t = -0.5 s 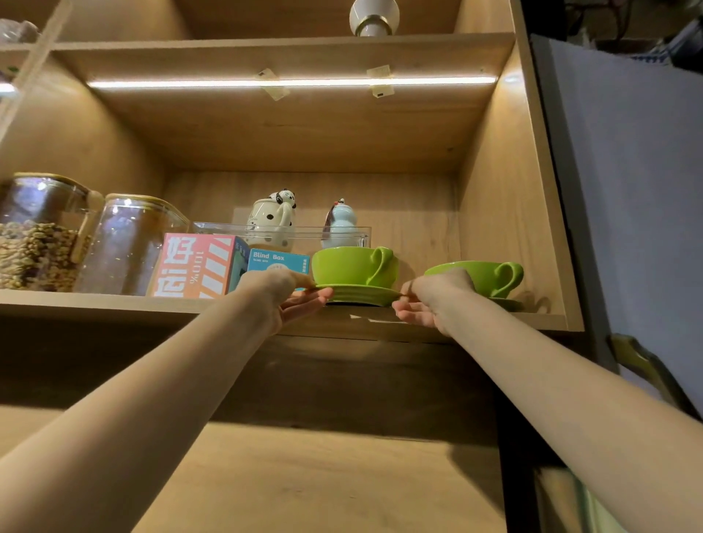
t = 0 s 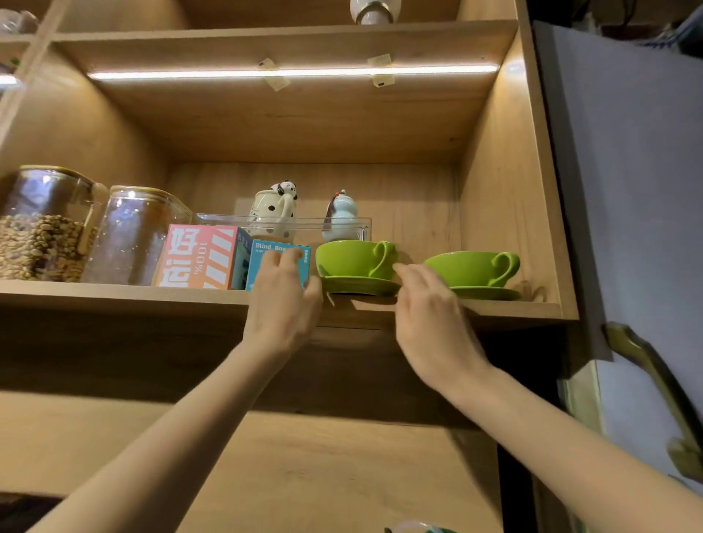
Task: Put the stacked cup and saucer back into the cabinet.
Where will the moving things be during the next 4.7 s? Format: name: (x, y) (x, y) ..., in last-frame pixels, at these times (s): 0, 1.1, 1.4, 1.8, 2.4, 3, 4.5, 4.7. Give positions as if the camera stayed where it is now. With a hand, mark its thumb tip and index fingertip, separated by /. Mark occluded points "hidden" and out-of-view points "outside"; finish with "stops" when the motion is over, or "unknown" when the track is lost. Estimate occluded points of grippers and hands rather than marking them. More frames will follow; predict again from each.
left hand: (310, 267)/(300, 247) (322, 312)/(310, 278) (331, 311)/(311, 268) (344, 311)/(317, 260) (361, 319)/(334, 258) (362, 322)/(341, 259) (491, 324)/(484, 263) (465, 310)/(450, 252)
right hand: (399, 288)/(392, 257) (382, 317)/(380, 266) (371, 317)/(376, 272) (376, 313)/(381, 280) (378, 309)/(389, 302) (392, 311)/(385, 286) (521, 318)/(513, 308) (535, 322)/(516, 275)

